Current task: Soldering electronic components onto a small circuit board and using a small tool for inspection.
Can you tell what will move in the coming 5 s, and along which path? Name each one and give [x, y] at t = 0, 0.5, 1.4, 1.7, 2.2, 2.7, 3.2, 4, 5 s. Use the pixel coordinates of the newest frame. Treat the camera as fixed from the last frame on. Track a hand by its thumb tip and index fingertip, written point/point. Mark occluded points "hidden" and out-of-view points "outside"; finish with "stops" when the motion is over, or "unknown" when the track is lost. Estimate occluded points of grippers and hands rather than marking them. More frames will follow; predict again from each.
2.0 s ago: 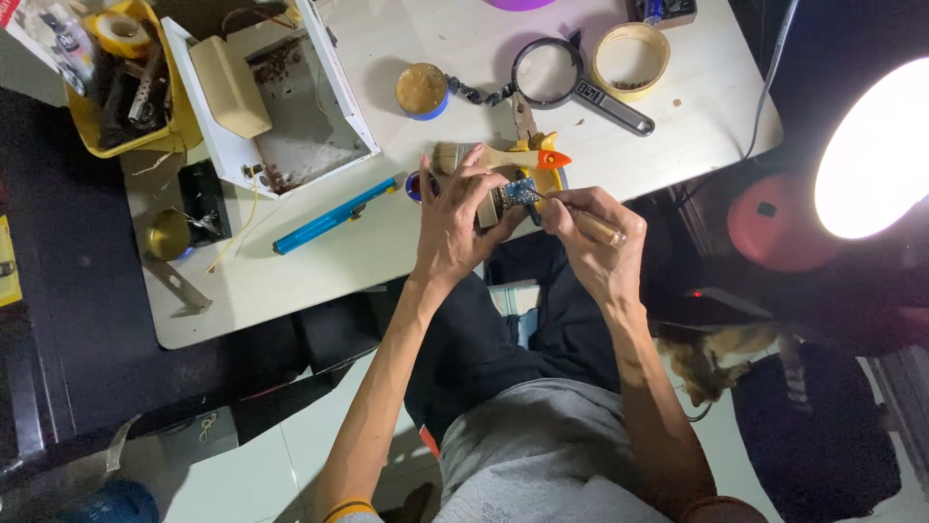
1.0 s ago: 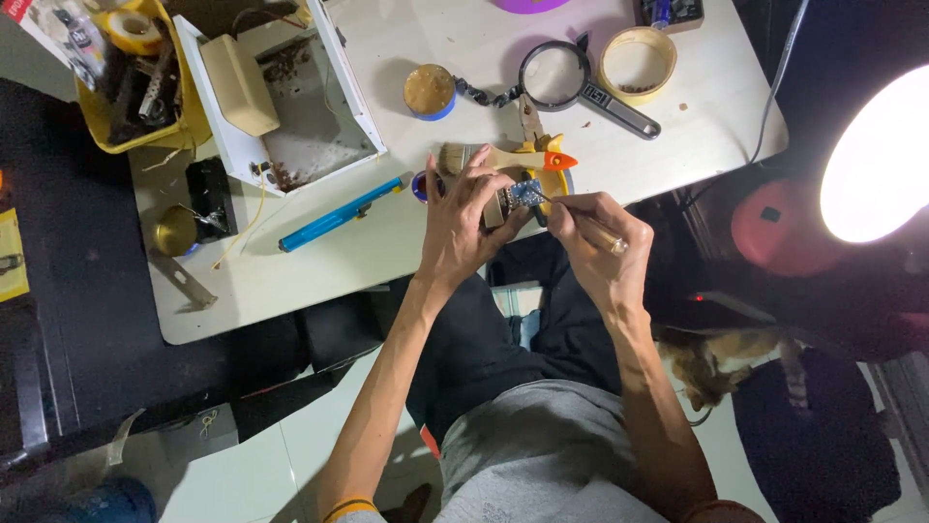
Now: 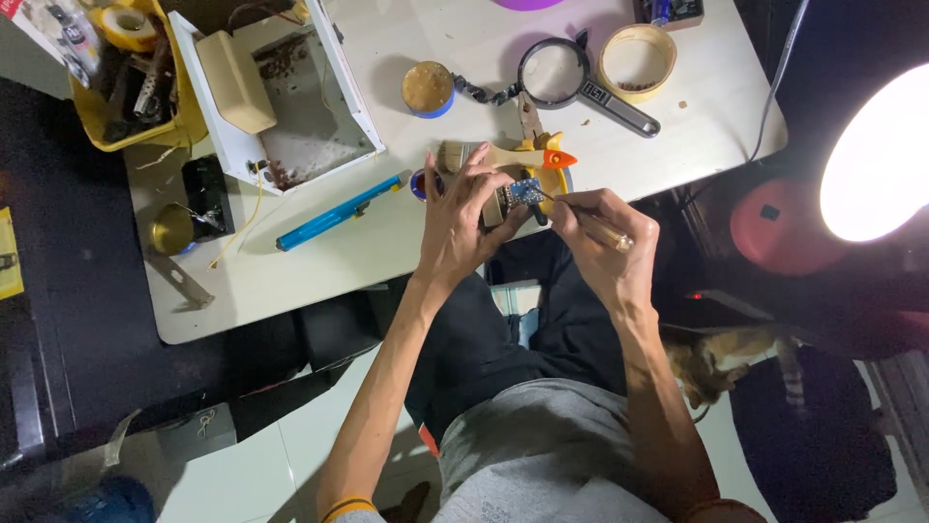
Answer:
small wooden-handled pointed tool: [592, 224] [588, 226] [594, 228] [598, 221] [611, 200] [607, 197] [606, 197] [605, 198] [601, 242]
right hand: [550, 205]/[555, 204] [549, 207]/[553, 205] [555, 205]/[561, 208] [553, 203]/[561, 198] [561, 193]/[569, 188] [561, 194]/[564, 189] [560, 197]/[565, 194] [559, 197]/[564, 192] [564, 220]/[568, 210]

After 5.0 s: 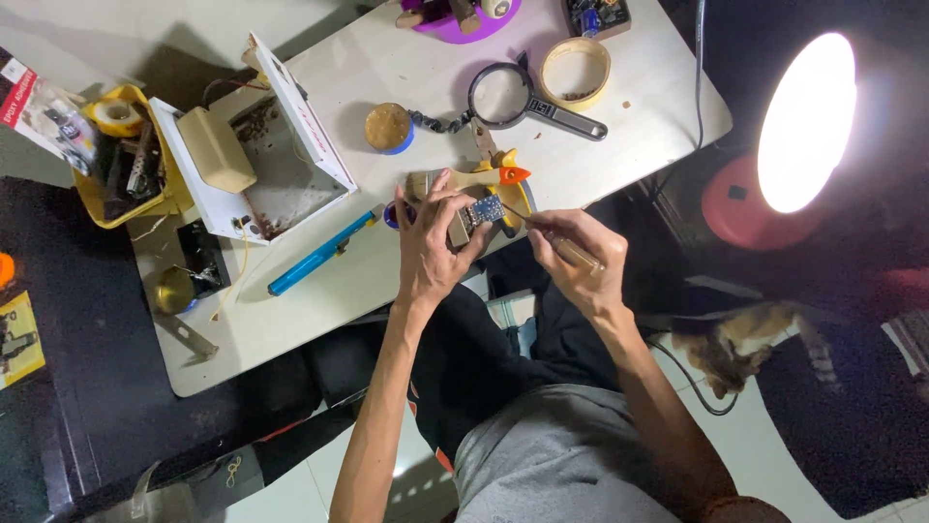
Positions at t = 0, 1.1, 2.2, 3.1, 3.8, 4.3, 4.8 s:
small wooden-handled pointed tool: [563, 245] [547, 230] stops
right hand: [525, 230]/[527, 221] [506, 216]/[512, 211] stops

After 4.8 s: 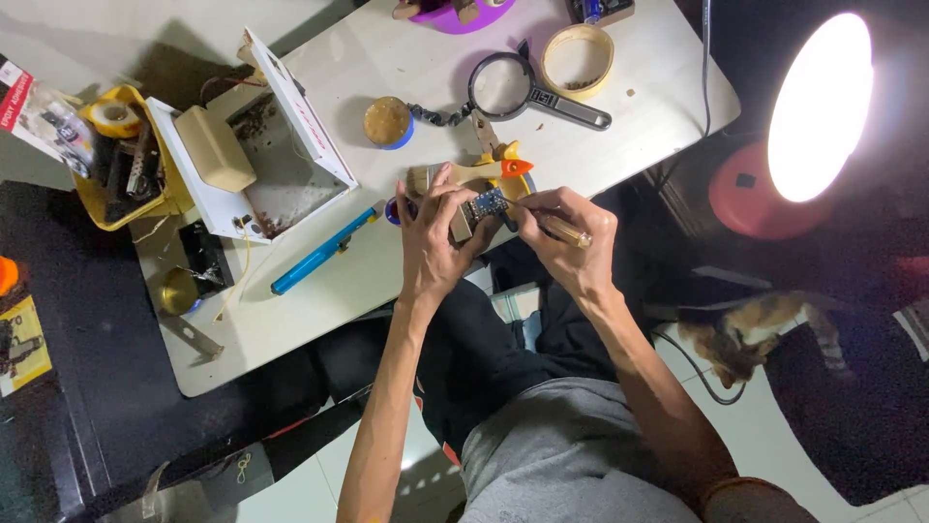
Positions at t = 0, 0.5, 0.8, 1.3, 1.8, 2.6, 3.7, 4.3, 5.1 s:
small wooden-handled pointed tool: [553, 224] [553, 223] [553, 224] [554, 225] [555, 223] [556, 221] [558, 225] [549, 239] [543, 240]

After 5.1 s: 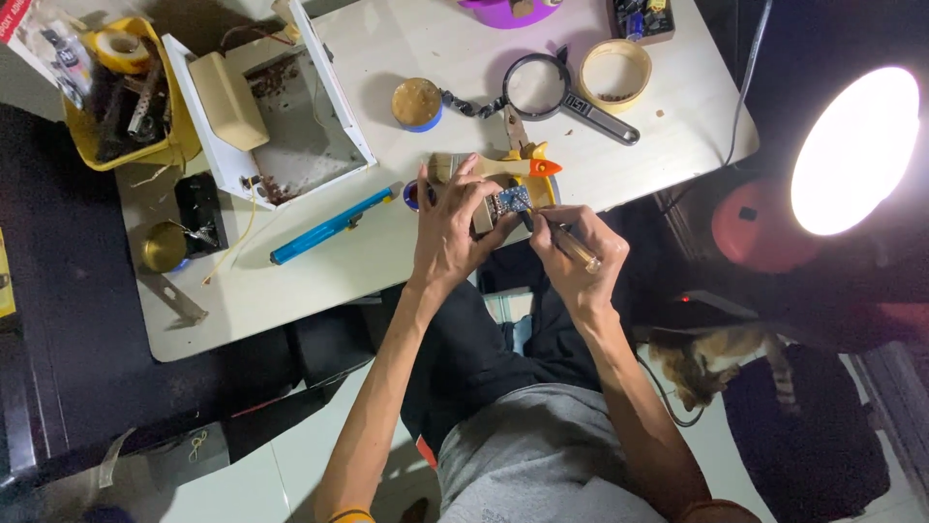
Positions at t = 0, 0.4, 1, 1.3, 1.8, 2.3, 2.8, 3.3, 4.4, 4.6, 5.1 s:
small wooden-handled pointed tool: [565, 241] [564, 240] [572, 234] [627, 268] [627, 284] [614, 278] [581, 271] [573, 263] [574, 266] [578, 254] [567, 250]
right hand: [536, 218]/[542, 218] [530, 215]/[536, 213] [534, 210]/[536, 206] [613, 241]/[613, 239] [611, 262]/[613, 259] [595, 256]/[600, 253] [554, 249]/[555, 245] [547, 240]/[548, 236] [548, 243]/[547, 241] [558, 236]/[557, 227] [539, 230]/[542, 227]

